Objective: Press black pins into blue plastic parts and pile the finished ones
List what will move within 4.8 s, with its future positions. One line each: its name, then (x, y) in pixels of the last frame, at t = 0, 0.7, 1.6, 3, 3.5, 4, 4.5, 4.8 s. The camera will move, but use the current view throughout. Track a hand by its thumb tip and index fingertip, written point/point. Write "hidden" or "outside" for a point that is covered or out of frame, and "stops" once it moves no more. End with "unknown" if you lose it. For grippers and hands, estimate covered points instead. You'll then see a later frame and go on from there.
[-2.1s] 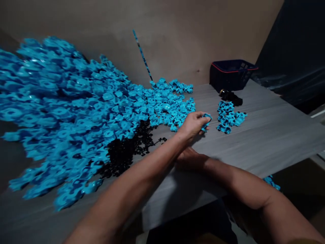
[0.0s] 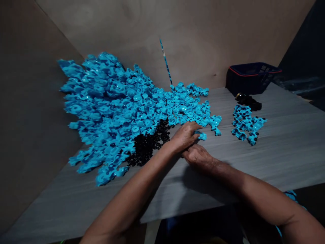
blue plastic part: (202, 136) (191, 132) (185, 144) (185, 142) (185, 143) (185, 144) (186, 142) (153, 133)
left hand: (199, 135)/(204, 131) (193, 128)/(194, 123) (183, 138)/(188, 135) (184, 140)/(187, 135) (186, 142)/(188, 136) (185, 140)/(189, 136) (188, 141)/(186, 134) (162, 132)/(155, 127)
right hand: (186, 154)/(183, 155) (189, 149)/(185, 152) (188, 142)/(187, 142) (189, 143)/(188, 135) (190, 143)/(188, 139) (187, 143)/(190, 141) (188, 139)/(191, 139) (191, 139)/(190, 139)

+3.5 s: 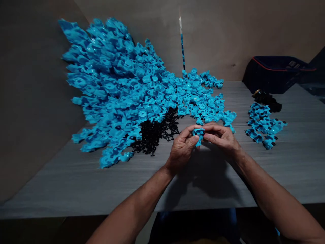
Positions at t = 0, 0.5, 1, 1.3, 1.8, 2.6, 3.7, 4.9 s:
blue plastic part: (199, 136) (197, 137) (199, 135) (163, 121) (171, 125) (194, 134) (197, 136) (196, 139)
black axle pin: hidden hidden hidden hidden (191, 134) (196, 135) (198, 133) (198, 132)
left hand: (201, 135)/(202, 129) (199, 133)/(202, 129) (203, 135)/(199, 126) (173, 120)/(166, 114) (174, 124)/(171, 119) (200, 136)/(197, 124) (198, 132)/(200, 128) (198, 131)/(199, 128)
right hand: (204, 137)/(201, 132) (201, 137)/(203, 134) (203, 133)/(204, 133) (202, 133)/(200, 133) (190, 143)/(190, 145) (201, 135)/(199, 134) stops

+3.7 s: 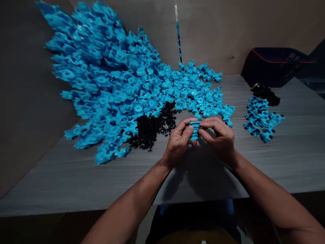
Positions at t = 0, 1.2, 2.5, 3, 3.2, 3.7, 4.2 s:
blue plastic part: (194, 130) (194, 133) (194, 130) (250, 102) hidden hidden hidden
left hand: (195, 126)/(198, 122) (195, 125)/(197, 123) (180, 117)/(198, 119) (178, 116)/(179, 114) (169, 115)/(168, 112) (197, 119)/(198, 115) (193, 118)/(193, 118)
right hand: (200, 129)/(199, 128) (198, 128)/(198, 129) (193, 139)/(194, 119) (238, 103)/(253, 92) (223, 112)/(226, 103) (197, 135)/(196, 137) (203, 128)/(204, 129)

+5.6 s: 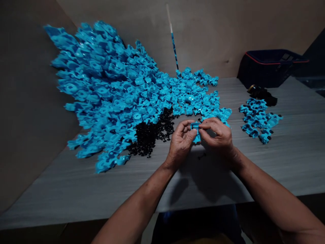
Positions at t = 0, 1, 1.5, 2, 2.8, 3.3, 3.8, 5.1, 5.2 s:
blue plastic part: (196, 132) (193, 133) (187, 127) (189, 133) (191, 130) (195, 132) stops
black axle pin: (202, 157) (202, 157) (202, 157) (202, 153) (192, 133) (194, 133) stops
left hand: (197, 129)/(194, 123) (193, 129)/(194, 125) (188, 122)/(186, 121) (193, 132)/(188, 123) (194, 131)/(190, 130) (201, 134)/(196, 127) (202, 135)/(199, 124) (194, 131)/(198, 126) (194, 131)/(198, 125)
right hand: (201, 129)/(197, 129) (197, 131)/(201, 132) (220, 181)/(214, 173) (208, 149)/(207, 154) (198, 133)/(197, 134) (198, 134)/(195, 135) (201, 132)/(197, 135) (197, 133)/(197, 129) (197, 133)/(197, 129)

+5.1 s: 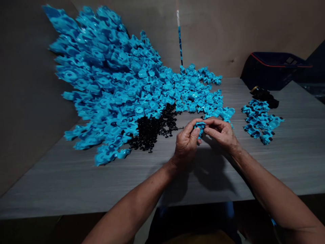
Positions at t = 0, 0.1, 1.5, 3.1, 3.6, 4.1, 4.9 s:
left hand: (199, 128)/(203, 123) (198, 128)/(202, 122) (197, 125)/(194, 121) (205, 136)/(201, 122) (201, 129)/(196, 117) (176, 116)/(183, 117) (192, 134)/(198, 132)
right hand: (202, 130)/(201, 126) (202, 129)/(201, 126) (235, 112)/(235, 109) (294, 104)/(288, 105) (262, 108)/(264, 104) (212, 131)/(217, 133) (200, 145)/(200, 149)

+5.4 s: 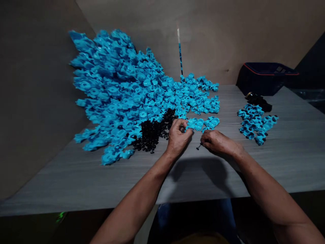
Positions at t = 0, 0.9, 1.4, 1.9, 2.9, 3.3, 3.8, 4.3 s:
blue plastic part: hidden (182, 126) (185, 126) (191, 129) (197, 130) stops
black axle pin: (199, 146) (198, 142) (199, 141) (198, 130) (199, 131) (200, 129) stops
right hand: (205, 143)/(203, 147) (199, 144)/(198, 143) (203, 141)/(203, 145) (201, 129)/(201, 132) (201, 131)/(199, 136) (202, 130)/(200, 135) (203, 131)/(199, 124) (201, 130)/(199, 127)

